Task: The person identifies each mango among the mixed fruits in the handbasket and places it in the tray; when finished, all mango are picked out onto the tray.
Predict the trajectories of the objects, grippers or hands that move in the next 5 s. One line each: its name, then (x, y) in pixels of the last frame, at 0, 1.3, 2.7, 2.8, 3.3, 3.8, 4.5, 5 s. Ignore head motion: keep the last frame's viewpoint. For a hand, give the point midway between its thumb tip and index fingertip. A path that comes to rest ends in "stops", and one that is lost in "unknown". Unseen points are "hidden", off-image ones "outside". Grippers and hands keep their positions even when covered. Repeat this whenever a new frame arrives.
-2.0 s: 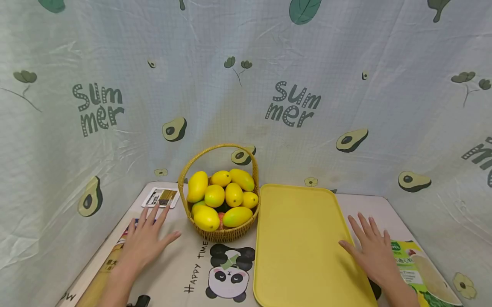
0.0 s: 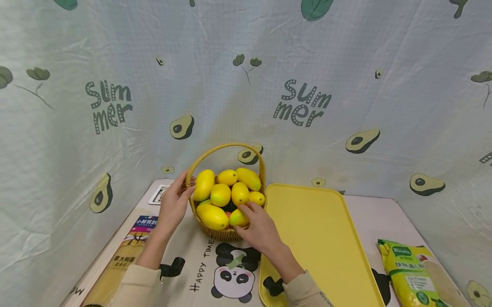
yellow mango: (241, 217) (276, 198) (274, 195) stops
yellow mango: (240, 194) (240, 194) (240, 194) (240, 194) (240, 194) (240, 194) (246, 192) (271, 187)
right hand: (233, 217) (272, 196) (272, 199) (271, 197) (245, 196) (232, 197) (242, 195) (269, 190)

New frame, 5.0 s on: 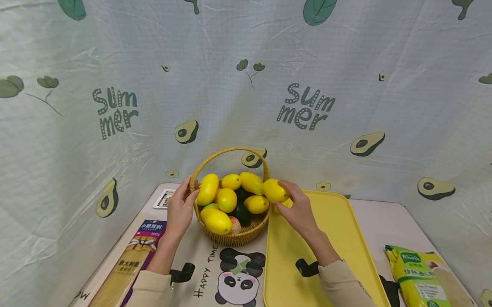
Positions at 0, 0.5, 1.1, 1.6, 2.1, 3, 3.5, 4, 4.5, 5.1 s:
yellow mango: (275, 190) (296, 196) (299, 203) stops
yellow mango: (216, 221) (216, 221) (216, 221) (216, 221) (216, 221) (216, 220) (214, 220) (224, 218) (257, 211) (300, 194)
right hand: (273, 193) (294, 196) (300, 203) (297, 201) (283, 198) (219, 224) (214, 221) (227, 220) (258, 214) (299, 199)

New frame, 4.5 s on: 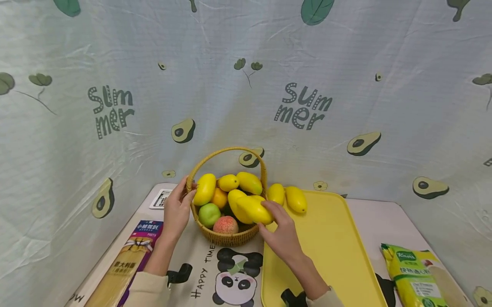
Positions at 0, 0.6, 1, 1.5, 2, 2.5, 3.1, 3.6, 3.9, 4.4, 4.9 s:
yellow mango: (254, 211) (297, 194) (314, 198) (315, 202) stops
yellow mango: (239, 204) (239, 204) (239, 204) (239, 204) (239, 204) (239, 204) (239, 204) (240, 211) (240, 210) (249, 211) (259, 208)
right hand: (256, 214) (296, 198) (314, 201) (314, 206) (315, 203) (294, 195) (251, 202) (235, 200) (234, 200) (243, 205) (256, 204)

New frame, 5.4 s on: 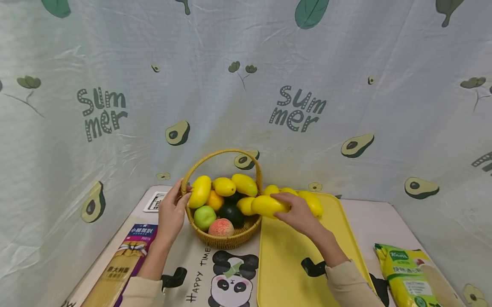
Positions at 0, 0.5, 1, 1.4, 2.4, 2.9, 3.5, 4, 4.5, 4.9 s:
yellow mango: (269, 206) (300, 189) (324, 191) (331, 200) (331, 201) (332, 205) stops
yellow mango: (246, 206) (246, 206) (246, 206) (246, 206) (246, 206) (246, 206) (248, 205) (248, 205) (249, 206) (262, 204)
right hand: (268, 205) (300, 189) (326, 191) (333, 198) (326, 196) (286, 196) (247, 209) (245, 206) (247, 204) (258, 204)

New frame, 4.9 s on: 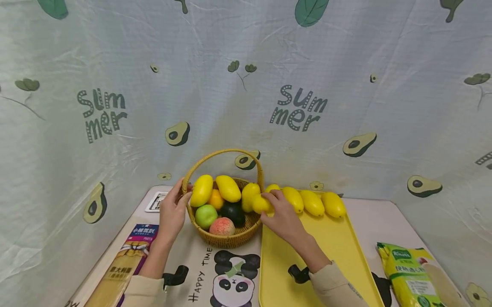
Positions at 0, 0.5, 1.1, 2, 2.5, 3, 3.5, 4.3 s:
yellow mango: (262, 205) (283, 209) (276, 224) (273, 227) (273, 231) stops
yellow mango: (250, 196) (250, 196) (250, 196) (250, 196) (250, 196) (252, 210) (251, 209) (272, 207)
right hand: (259, 204) (282, 211) (276, 228) (271, 218) (259, 206) (248, 202) (248, 203) (271, 206)

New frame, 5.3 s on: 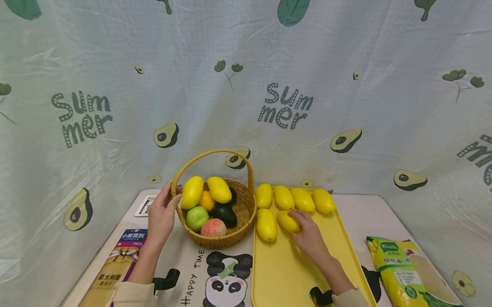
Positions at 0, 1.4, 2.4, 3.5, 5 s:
yellow mango: (219, 189) (219, 189) (219, 189) (218, 189) (278, 201)
right hand: (286, 223) (278, 219) (232, 195) (216, 191) (278, 205)

